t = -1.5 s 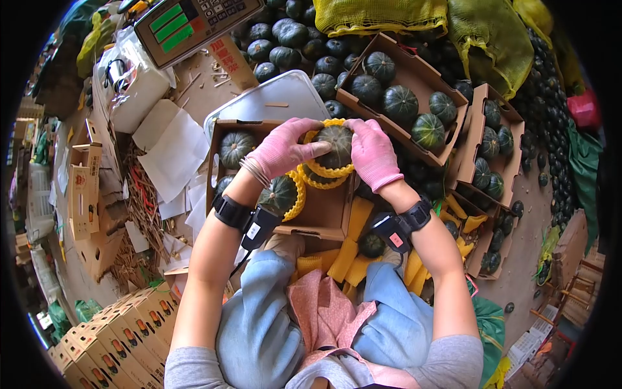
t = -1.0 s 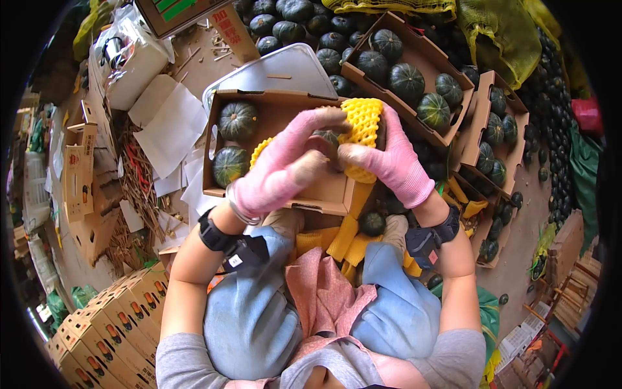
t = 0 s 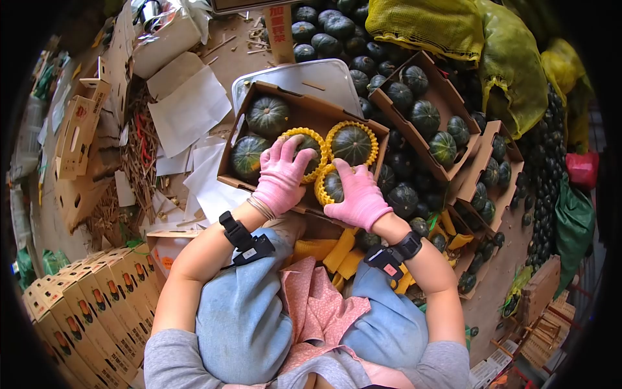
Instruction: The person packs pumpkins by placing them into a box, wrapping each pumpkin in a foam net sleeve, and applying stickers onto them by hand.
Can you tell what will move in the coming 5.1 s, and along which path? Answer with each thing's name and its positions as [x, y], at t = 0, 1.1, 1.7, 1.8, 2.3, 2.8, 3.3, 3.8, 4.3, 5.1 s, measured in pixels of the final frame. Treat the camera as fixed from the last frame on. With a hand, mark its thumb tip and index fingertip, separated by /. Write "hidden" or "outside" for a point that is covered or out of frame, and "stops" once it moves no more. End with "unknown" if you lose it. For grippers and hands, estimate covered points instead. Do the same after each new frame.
green pumpkin with yellowish patch: [250, 157] [252, 158] [257, 155] [250, 167] [257, 160] [377, 173] [370, 174] stops
yellow foam net sleeve: hidden hidden [399, 209] [402, 213] [427, 208] [411, 200] [410, 188] [392, 201] [395, 213] [377, 238]
left hand: [300, 183]/[314, 153] [255, 180]/[265, 136] [276, 163]/[266, 129] [267, 168]/[257, 137] [266, 166]/[254, 139] [391, 207]/[390, 190] [393, 201]/[393, 198] [380, 202]/[386, 180] [385, 215]/[393, 207] [369, 217]/[368, 222]
right hand: [329, 208]/[340, 160] [370, 212]/[369, 212] [410, 223]/[412, 208] [413, 224]/[414, 209] [433, 213]/[435, 207] [415, 220]/[418, 197] [412, 197]/[430, 180] [405, 213]/[399, 194] [393, 202]/[398, 189] [415, 227]/[399, 220]

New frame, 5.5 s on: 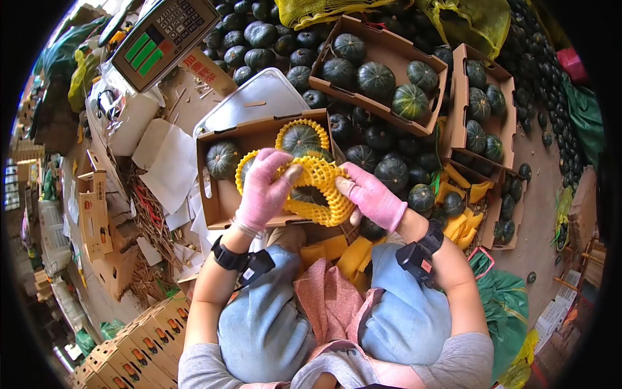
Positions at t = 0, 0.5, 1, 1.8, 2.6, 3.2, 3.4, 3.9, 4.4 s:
green pumpkin with yellowish patch: [312, 180] [312, 180] [295, 195] [301, 193] [211, 181] [226, 207] [233, 193] [228, 198] [228, 198]
yellow foam net sleeve: [317, 188] [298, 193] [300, 194] [304, 192] [214, 180] [225, 208] [236, 186] [228, 199] [228, 199]
left hand: [298, 168]/[294, 162] [276, 183]/[282, 174] [268, 173]/[262, 164] [295, 221]/[285, 172] [204, 200]/[187, 179] [210, 221]/[208, 204] [209, 218]/[207, 201] [232, 169]/[221, 136] [227, 170]/[209, 133]
right hand: [337, 181]/[330, 182] [313, 177]/[315, 169] [313, 159]/[323, 147] [332, 193]/[311, 164] [227, 209]/[196, 151] [239, 214]/[209, 207] [226, 213]/[223, 209] [427, 237]/[412, 217] [344, 245]/[340, 233]

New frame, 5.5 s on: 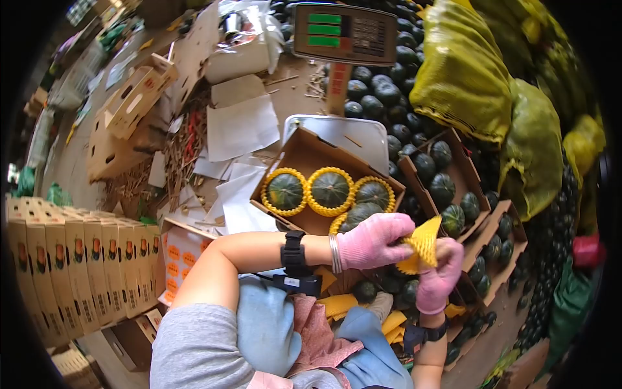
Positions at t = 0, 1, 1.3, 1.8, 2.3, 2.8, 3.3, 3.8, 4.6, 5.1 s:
dark green ribbed pumpkin: [363, 220] [363, 220] [363, 220] [363, 220] [363, 220] [354, 233] [352, 233] [371, 212] [296, 154] [292, 154]
yellow foam net sleeve: [420, 246] [382, 286] [363, 283] [370, 225] [353, 227] [355, 232] [351, 233] [368, 212] [295, 151] [290, 151]
left hand: [405, 253]/[405, 240] [368, 288]/[372, 278] [366, 252]/[368, 258] [360, 206]/[361, 204] [338, 202]/[338, 202] [343, 236]/[355, 216] [334, 258]/[356, 208] [324, 258]/[363, 182] [268, 174]/[274, 160] [266, 174]/[273, 158]
right hand: [416, 257]/[434, 250] [390, 275]/[394, 276] [383, 294]/[371, 285] [389, 224]/[392, 219] [376, 214]/[382, 213] [357, 251]/[366, 229] [358, 255]/[369, 223] [347, 236]/[393, 187] [283, 171]/[298, 138] [279, 172]/[295, 140]

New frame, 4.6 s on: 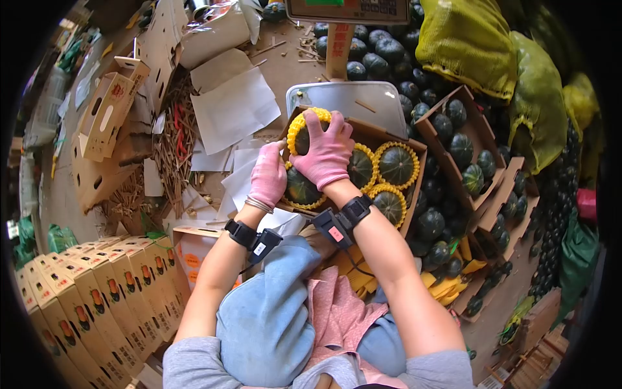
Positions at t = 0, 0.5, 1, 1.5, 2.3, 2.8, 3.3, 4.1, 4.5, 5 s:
dark green ribbed pumpkin: [312, 134] [306, 135] [313, 138] [310, 147] [307, 151] [307, 155] [314, 129] stops
yellow foam net sleeve: [309, 131] [303, 131] [309, 136] [309, 143] [306, 147] [305, 154] [315, 129] stops
yellow foam net sleeve: hidden hidden hidden hidden hidden hidden hidden [383, 270] [438, 219] [405, 192]
left hand: [278, 159]/[282, 142] [276, 159]/[281, 140] [279, 157]/[283, 142] [295, 121]/[286, 121] [293, 125]/[295, 129] [291, 131]/[285, 128] [305, 122]/[298, 113] [381, 192]/[387, 150] [436, 255]/[432, 230] [397, 202]/[400, 188]
right hand: [297, 153]/[309, 114] [293, 155]/[303, 117] [325, 113]/[325, 112] [321, 132]/[330, 121] [316, 128]/[310, 129] [313, 135]/[317, 135] [352, 131]/[359, 116] [391, 275]/[392, 266] [444, 238]/[433, 232] [416, 204]/[420, 188]

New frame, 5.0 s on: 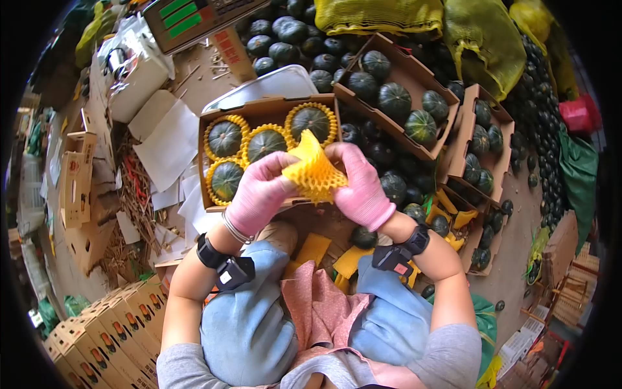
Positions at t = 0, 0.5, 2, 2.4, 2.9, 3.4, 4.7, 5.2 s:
yellow foam net sleeve: [314, 170] [286, 167] [274, 189] stops
yellow foam net sleeve: hidden hidden hidden [332, 200] [291, 162] [245, 169] [265, 115] [267, 114]
left hand: [297, 184]/[301, 168] [271, 163]/[278, 156] [273, 192]/[278, 185] [299, 238]/[288, 211] [276, 179]/[269, 161] [211, 161]/[236, 154] [187, 289]/[169, 272] [180, 293]/[179, 289]
right hand: [334, 178]/[330, 160] [304, 161]/[313, 149] [314, 246]/[311, 244] [337, 207]/[352, 204] [298, 173]/[306, 152] [290, 152]/[261, 137] [277, 112]/[270, 103] [231, 152]/[218, 141]

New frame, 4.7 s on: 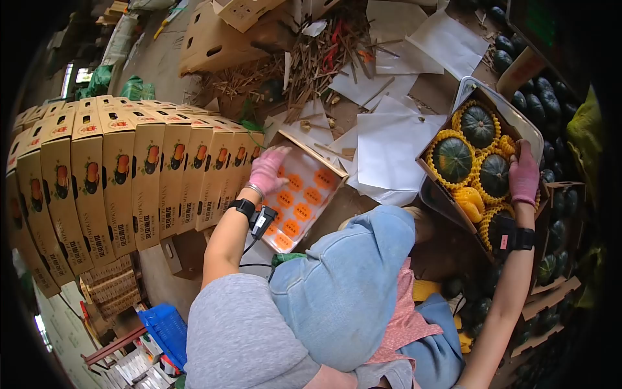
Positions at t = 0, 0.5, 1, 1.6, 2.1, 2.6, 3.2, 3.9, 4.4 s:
white sheet of orange stickers: [296, 199] [295, 198] [466, 239] [470, 247] [475, 231] [439, 233] [447, 229] [478, 204] [476, 229]
orange flower-shaped sticker: hidden hidden hidden [486, 276] [495, 225] [496, 181] [494, 175] [502, 180] [502, 180]
orange flower-shaped sticker: hidden hidden hidden hidden hidden hidden hidden [489, 239] [496, 253]
left hand: [287, 177]/[287, 148] [282, 177]/[285, 173] [442, 206]/[486, 197] [471, 229]/[488, 190] [469, 207]/[484, 169] [433, 198]/[446, 175] [441, 200]/[453, 177] [464, 160]/[456, 119] [457, 183]/[450, 189]
right hand: [515, 155]/[517, 144] [508, 167]/[516, 153] [469, 258]/[484, 216] [497, 286]/[504, 276] [496, 281]/[500, 275] [508, 169]/[515, 155] [508, 158]/[511, 156] [487, 246]/[504, 224] [497, 266]/[505, 255]

